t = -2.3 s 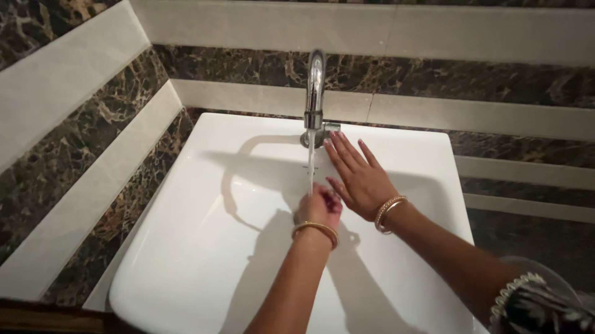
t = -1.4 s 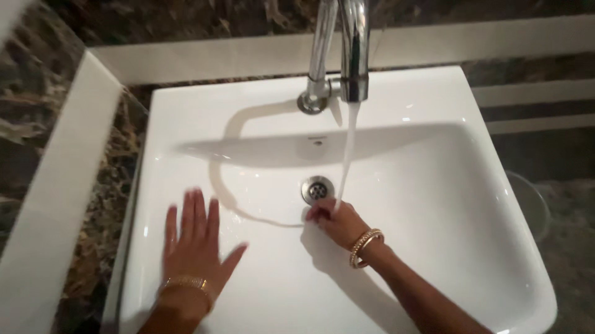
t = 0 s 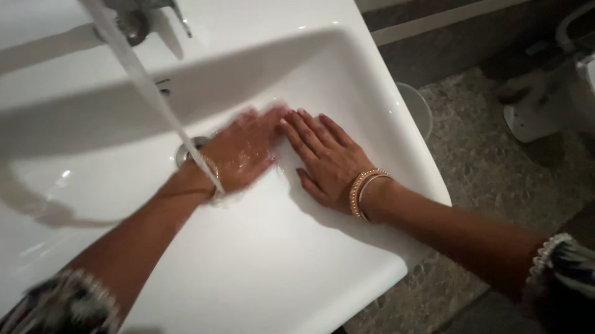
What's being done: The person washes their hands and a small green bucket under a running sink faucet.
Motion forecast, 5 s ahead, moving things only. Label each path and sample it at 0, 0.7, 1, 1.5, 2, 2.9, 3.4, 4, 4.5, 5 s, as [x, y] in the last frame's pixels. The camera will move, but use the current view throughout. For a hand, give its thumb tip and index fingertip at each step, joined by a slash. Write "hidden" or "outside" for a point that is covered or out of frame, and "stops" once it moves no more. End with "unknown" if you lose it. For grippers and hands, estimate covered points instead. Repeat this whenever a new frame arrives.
chrome faucet lever: [175, 13] [175, 13] [175, 13] [175, 13] [175, 13] [175, 13] [175, 13] [121, 92] [102, 97] [82, 41]
left hand: [281, 161]/[289, 120] [143, 208]/[160, 164] outside outside [84, 172]/[89, 185] outside [57, 154]/[95, 134] [52, 160]/[81, 144] [52, 169]/[55, 162] outside/[27, 83]
right hand: [299, 170]/[285, 120] [181, 221]/[177, 170] [150, 251]/[142, 203] [201, 314]/[199, 252] [215, 202]/[214, 183] [51, 143]/outside [90, 86]/[61, 80] [87, 83]/[109, 125] [86, 66]/[94, 127] [77, 90]/[44, 89]

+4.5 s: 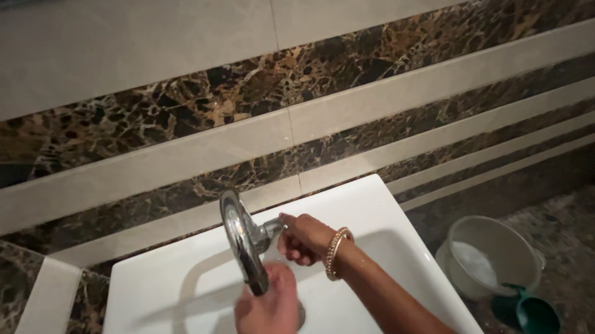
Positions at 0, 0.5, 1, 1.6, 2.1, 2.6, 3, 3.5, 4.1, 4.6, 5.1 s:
small green plastic bucket: [528, 315] [528, 315] [528, 315] [528, 315] [525, 282] [559, 265] [544, 251] [584, 233] [491, 274] [292, 298] [269, 312]
chrome faucet lever: [277, 225] [278, 197] [278, 197] [278, 197] [278, 197] [278, 197] [278, 197] [278, 197] [278, 197] [278, 216] [289, 227]
left hand: [246, 273]/[250, 268] [260, 234]/[271, 226] [338, 247]/[347, 244] [591, 221]/[579, 221] [525, 284]/[524, 282] [552, 242]/[544, 240] [507, 225]/[503, 230] outside/[587, 223] [537, 321]/[495, 305] outside [307, 290]/[302, 308]
right hand: [285, 212]/[288, 246] [287, 227]/[273, 228] [346, 218]/[325, 224] [576, 213]/[561, 229] [547, 265]/[537, 267] [581, 239]/[566, 233] [561, 229]/[548, 223] [580, 187]/[580, 196] [422, 176]/[385, 168] [303, 247]/[281, 212] [303, 258]/[276, 242]

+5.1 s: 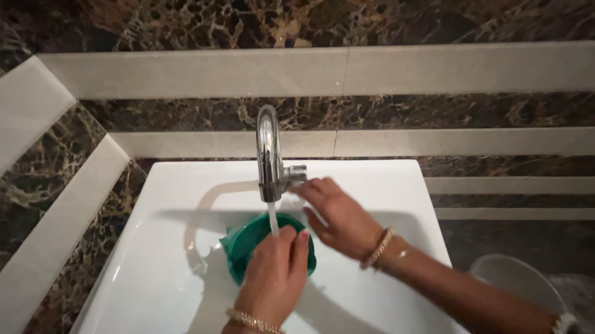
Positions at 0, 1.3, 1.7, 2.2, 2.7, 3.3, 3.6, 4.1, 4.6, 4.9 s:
small green plastic bucket: [268, 249] [291, 248] [291, 248] [291, 248] [291, 248] [291, 248] [291, 248] [291, 248] [291, 248] [284, 247]
chrome faucet lever: [298, 176] [298, 176] [298, 176] [298, 176] [298, 176] [298, 176] [298, 176] [313, 178] hidden hidden
left hand: [305, 241]/[296, 256] [193, 184]/[167, 164] [186, 246]/[179, 207] [223, 311]/[221, 269] [291, 329]/[253, 296] [287, 330]/[259, 288] outside/[257, 294] [207, 239]/[196, 221] [272, 203]/[273, 188] [271, 238]/[258, 216]
right hand: [311, 214]/[293, 192] [332, 222]/[333, 173] [321, 231]/[324, 178] [370, 283]/[365, 236] outside/[388, 293] [362, 222]/[365, 220] [334, 189]/[341, 189] [317, 192]/[319, 179] [332, 219]/[310, 213] [305, 216]/[279, 221]

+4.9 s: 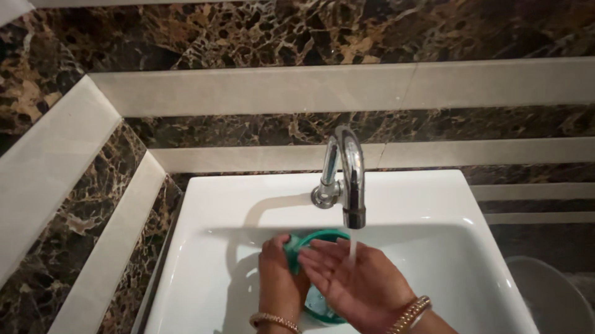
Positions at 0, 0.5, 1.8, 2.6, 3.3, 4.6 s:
small green plastic bucket: [321, 274] [336, 286] [317, 285] stops
left hand: [301, 258]/[286, 236] [321, 250]/[302, 227] [292, 217]/[296, 212] [171, 212]/[144, 197] [215, 287]/[231, 258] outside/[280, 282]
right hand: [341, 239]/[312, 243] [336, 240]/[330, 236] [362, 250]/[336, 239] [304, 211]/[296, 207] [247, 226]/[233, 234] [355, 206]/[372, 186]

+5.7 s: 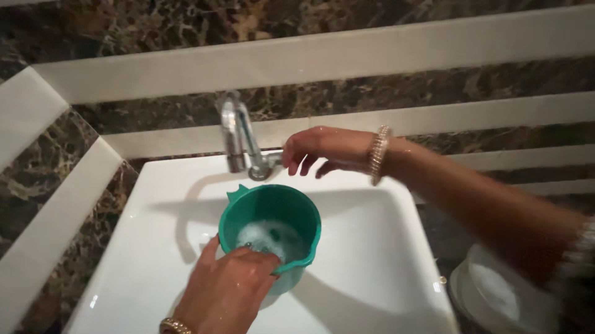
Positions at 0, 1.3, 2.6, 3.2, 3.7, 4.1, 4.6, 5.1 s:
small green plastic bucket: [271, 236] [361, 289] [315, 255] [324, 279] [324, 263] [311, 266] [329, 286] outside
left hand: [269, 278]/[274, 268] [302, 277]/[305, 276] [268, 249]/[269, 228] [276, 287]/[281, 268] [275, 261]/[274, 240] [273, 279]/[277, 265] [287, 310]/[292, 288] outside
right hand: [301, 163]/[291, 172] [374, 309]/[353, 257] [315, 260]/[315, 220] [322, 294]/[314, 253] [320, 270]/[320, 229] [305, 277]/[302, 237] [325, 288]/[326, 254] [311, 305]/[285, 302]

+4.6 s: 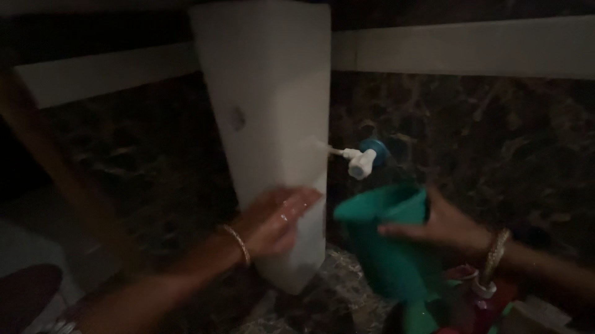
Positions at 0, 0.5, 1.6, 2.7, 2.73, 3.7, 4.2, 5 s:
small green plastic bucket: [390, 241] [234, 293] [312, 241] [420, 141] [420, 149] [346, 278] [380, 274] [389, 292]
left hand: [294, 231]/[318, 198] [246, 264]/[239, 242] [294, 218]/[281, 211] [322, 103]/[334, 50] [322, 108]/[334, 55] [319, 163]/[334, 137] [309, 207]/[328, 182] [354, 277]/[370, 234]
right hand: [382, 228]/[404, 190] [341, 260]/[297, 226] [341, 257]/[344, 196] [411, 150]/[447, 107] [413, 158]/[450, 111] [378, 225]/[352, 173] [359, 322]/[339, 274] [370, 263]/[368, 251]

